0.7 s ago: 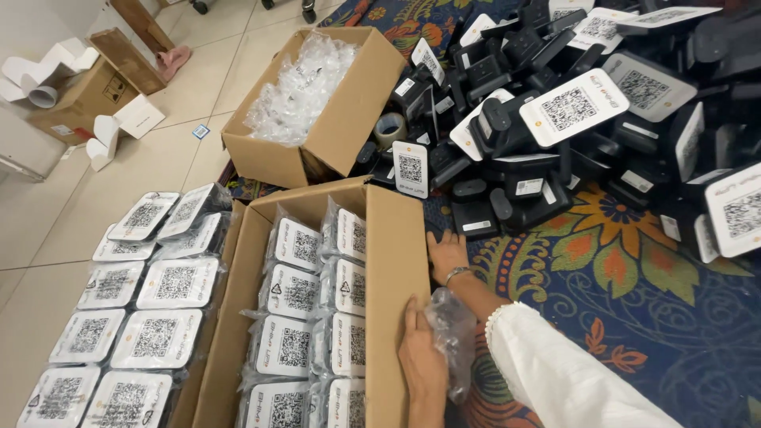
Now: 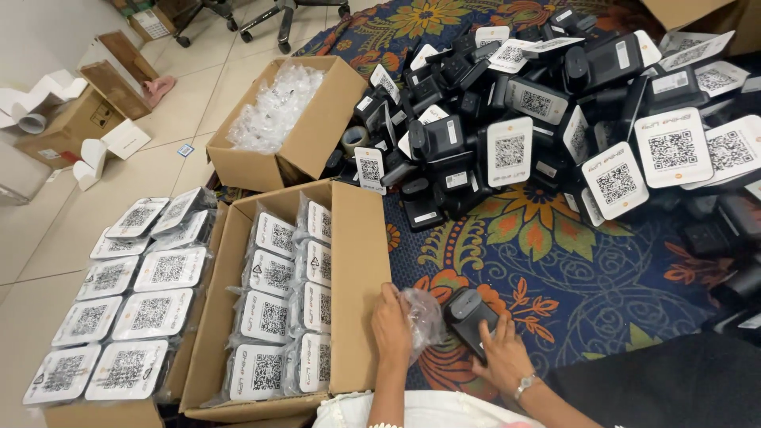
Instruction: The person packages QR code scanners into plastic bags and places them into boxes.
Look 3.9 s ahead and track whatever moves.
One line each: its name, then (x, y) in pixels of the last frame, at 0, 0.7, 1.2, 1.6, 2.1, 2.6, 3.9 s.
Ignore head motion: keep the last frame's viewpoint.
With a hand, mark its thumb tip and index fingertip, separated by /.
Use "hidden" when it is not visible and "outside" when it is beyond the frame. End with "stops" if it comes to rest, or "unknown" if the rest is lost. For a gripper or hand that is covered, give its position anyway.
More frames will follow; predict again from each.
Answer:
black QR scanner with white faceplate: (471, 321) (506, 315) (557, 287) (549, 300) (539, 306) (518, 313) (488, 333)
clear plastic bag: (422, 321) (464, 328) (471, 295) (457, 302) (453, 303) (477, 336) (496, 331)
left hand: (401, 298)/(396, 291) (433, 324)/(444, 315) (452, 296)/(444, 288) (418, 284)/(415, 286) (440, 292)/(437, 285) (463, 286)/(474, 273) (526, 357)/(540, 330)
right hand: (475, 362)/(483, 318) (525, 328)/(532, 312) (604, 301)/(585, 290) (591, 320)/(562, 308) (588, 319)/(554, 308) (564, 321)/(539, 315) (505, 342)/(501, 324)

